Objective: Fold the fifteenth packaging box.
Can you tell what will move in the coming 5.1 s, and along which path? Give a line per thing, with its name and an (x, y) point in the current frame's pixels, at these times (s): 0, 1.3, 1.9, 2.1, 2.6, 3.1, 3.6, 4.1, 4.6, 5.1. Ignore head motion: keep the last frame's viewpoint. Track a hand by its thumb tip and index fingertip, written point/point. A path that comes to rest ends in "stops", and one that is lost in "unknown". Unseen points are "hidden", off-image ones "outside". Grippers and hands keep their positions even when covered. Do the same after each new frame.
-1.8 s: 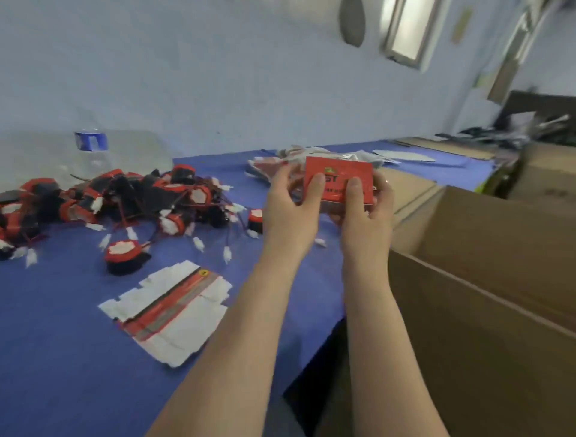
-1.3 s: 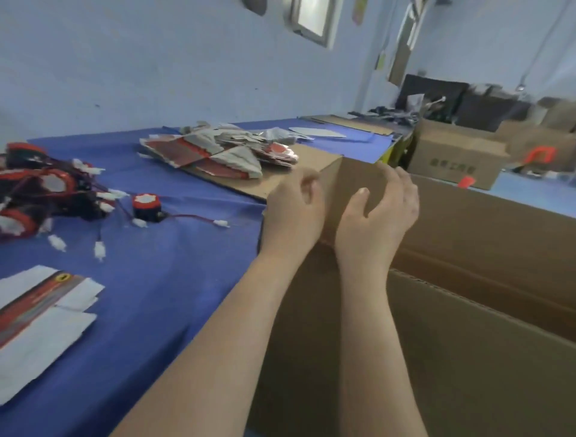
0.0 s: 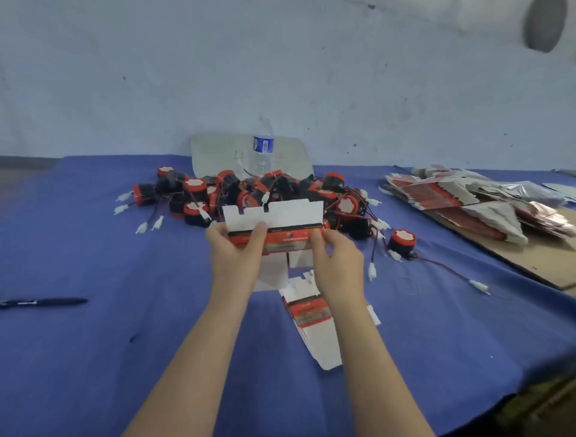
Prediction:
red and white packaging box: (275, 236) (247, 247) (215, 253) (207, 249) (234, 259) (229, 265) (229, 261) (233, 250) (215, 246) (217, 259)
left hand: (259, 219)/(235, 221) (234, 254)/(226, 217) (193, 257)/(192, 224) (180, 254)/(190, 223) (221, 229)/(221, 217) (218, 263)/(215, 238) (213, 261)/(212, 226) (240, 256)/(236, 255) (206, 242)/(203, 238) (212, 259)/(195, 234)
right hand: (317, 227)/(308, 241) (275, 220)/(246, 240) (229, 239)/(231, 229) (233, 233)/(219, 227) (234, 263)/(238, 244) (239, 268)/(237, 236) (239, 267)/(237, 244) (247, 248)/(245, 230) (234, 236)/(237, 221) (226, 255)/(238, 233)

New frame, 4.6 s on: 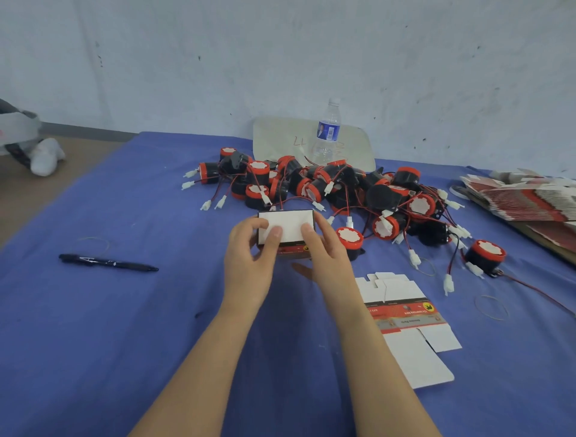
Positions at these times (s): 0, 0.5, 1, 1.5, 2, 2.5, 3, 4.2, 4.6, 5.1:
red and white packaging box: (286, 232) (283, 246) (282, 248) (275, 249) (277, 246) (272, 233) (285, 234) (282, 238) (286, 255) (282, 255)
left hand: (274, 227)/(272, 223) (276, 246)/(262, 217) (269, 250)/(263, 221) (268, 245)/(254, 216) (267, 246)/(258, 215) (295, 234)/(236, 208) (311, 241)/(247, 204) (272, 228)/(264, 219) (245, 256)/(254, 233) (256, 213)/(267, 245)
right hand: (304, 224)/(308, 208) (291, 243)/(306, 221) (287, 250)/(300, 227) (281, 247)/(294, 228) (282, 244)/(293, 226) (301, 228)/(306, 220) (314, 224)/(303, 215) (261, 266)/(271, 217) (310, 250)/(316, 228) (286, 245)/(291, 233)

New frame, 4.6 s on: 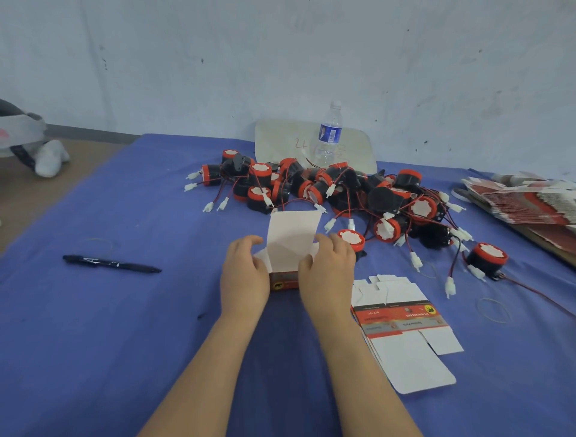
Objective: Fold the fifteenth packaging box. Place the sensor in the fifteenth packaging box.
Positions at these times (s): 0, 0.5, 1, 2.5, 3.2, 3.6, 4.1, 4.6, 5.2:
red and white packaging box: (288, 257) (285, 257) (292, 265) (275, 260) (290, 254) (286, 256) (286, 255) (275, 252) (284, 268)
red and black wired sensor: (353, 241) (353, 241) (353, 241) (353, 241) (353, 241) (341, 240) (367, 197) (273, 253) (276, 252)
left hand: (247, 257)/(256, 235) (258, 215)/(269, 247) (263, 228)/(270, 230) (251, 230)/(256, 238) (292, 228)/(274, 224) (260, 245)/(253, 235) (254, 240)/(263, 243) (247, 230)/(264, 236) (253, 232)/(267, 241)
right hand: (312, 252)/(318, 230) (288, 247)/(293, 235) (311, 231)/(306, 234) (295, 258)/(292, 226) (302, 239)/(296, 238) (331, 253)/(349, 220) (349, 191)/(383, 176) (267, 250)/(282, 259) (273, 228)/(284, 250)

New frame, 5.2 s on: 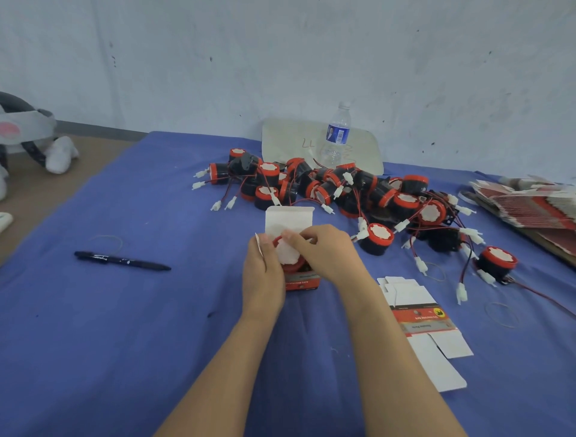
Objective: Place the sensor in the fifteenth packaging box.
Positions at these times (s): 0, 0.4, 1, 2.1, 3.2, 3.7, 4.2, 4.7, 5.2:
red and white packaging box: (293, 268) (287, 251) (296, 259) (288, 252) (290, 255) (289, 251) (291, 254) (294, 252) (297, 255)
red and black wired sensor: (288, 253) (277, 258) (283, 261) (282, 258) (285, 257) (285, 258) (284, 260) hidden hidden
left hand: (263, 232)/(277, 241) (280, 253)/(279, 241) (282, 255)/(278, 240) (296, 245)/(274, 242) (286, 247)/(275, 242) (285, 249)/(279, 245) (283, 256)/(282, 245) (293, 243)/(275, 246) (276, 254)/(277, 220)
right hand: (283, 228)/(293, 250) (297, 245)/(298, 248) (328, 211)/(327, 206) (302, 242)/(296, 223) (303, 247)/(298, 251) (309, 250)/(308, 252) (307, 250)/(298, 247) (302, 244)/(301, 247) (309, 252)/(323, 207)

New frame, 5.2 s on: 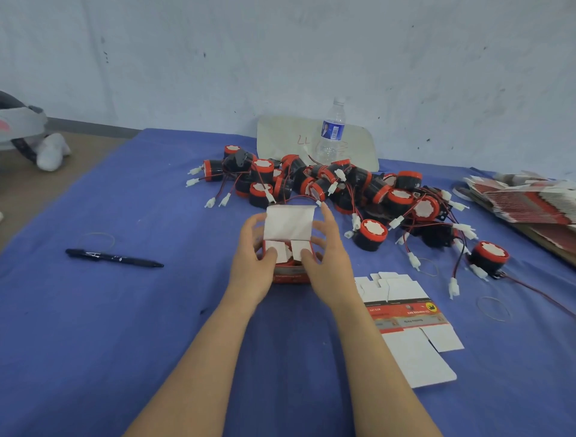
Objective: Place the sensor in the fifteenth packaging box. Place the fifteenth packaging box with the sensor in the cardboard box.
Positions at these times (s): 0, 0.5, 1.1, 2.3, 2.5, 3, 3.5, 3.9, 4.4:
red and white packaging box: (290, 250) (289, 262) (291, 267) (292, 268) (290, 268) (286, 268) outside hidden hidden
left hand: (270, 250)/(270, 215) (268, 256)/(282, 241) (277, 260)/(293, 242) (287, 256)/(292, 236) (287, 261)/(261, 219) (273, 263)/(283, 257) outside unknown
right hand: (302, 248)/(316, 203) (300, 248)/(311, 238) (297, 258)/(294, 240) (309, 255)/(302, 241) (306, 261)/(304, 241) (304, 253)/(300, 244) outside unknown

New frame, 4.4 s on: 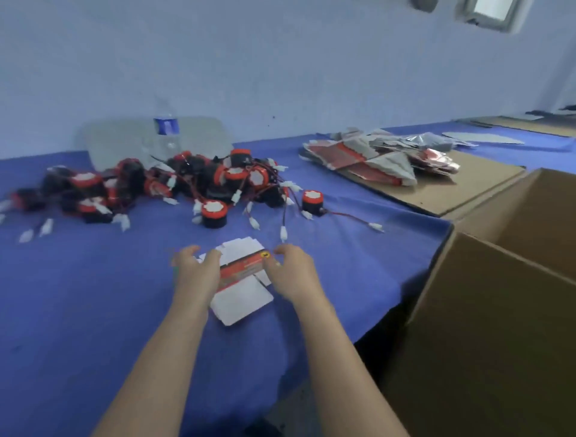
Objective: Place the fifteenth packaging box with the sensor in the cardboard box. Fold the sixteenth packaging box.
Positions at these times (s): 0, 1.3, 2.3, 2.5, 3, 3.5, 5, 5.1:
red and white packaging box: (241, 278) (107, 224) (71, 238) (86, 240) (94, 233) (105, 252) (102, 248) (104, 247)
left hand: (214, 251)/(206, 246) (98, 195)/(56, 197) (94, 237)/(22, 207) (65, 255)/(26, 205) (73, 233)/(62, 205) (80, 246)/(82, 220) (81, 249)/(76, 223) (83, 250)/(76, 227)
right hand: (267, 257)/(271, 264) (153, 197)/(147, 218) (114, 240)/(115, 252) (124, 235)/(117, 243) (111, 209)/(102, 212) (119, 240)/(107, 220) (127, 238)/(114, 223) (129, 238)/(122, 224)

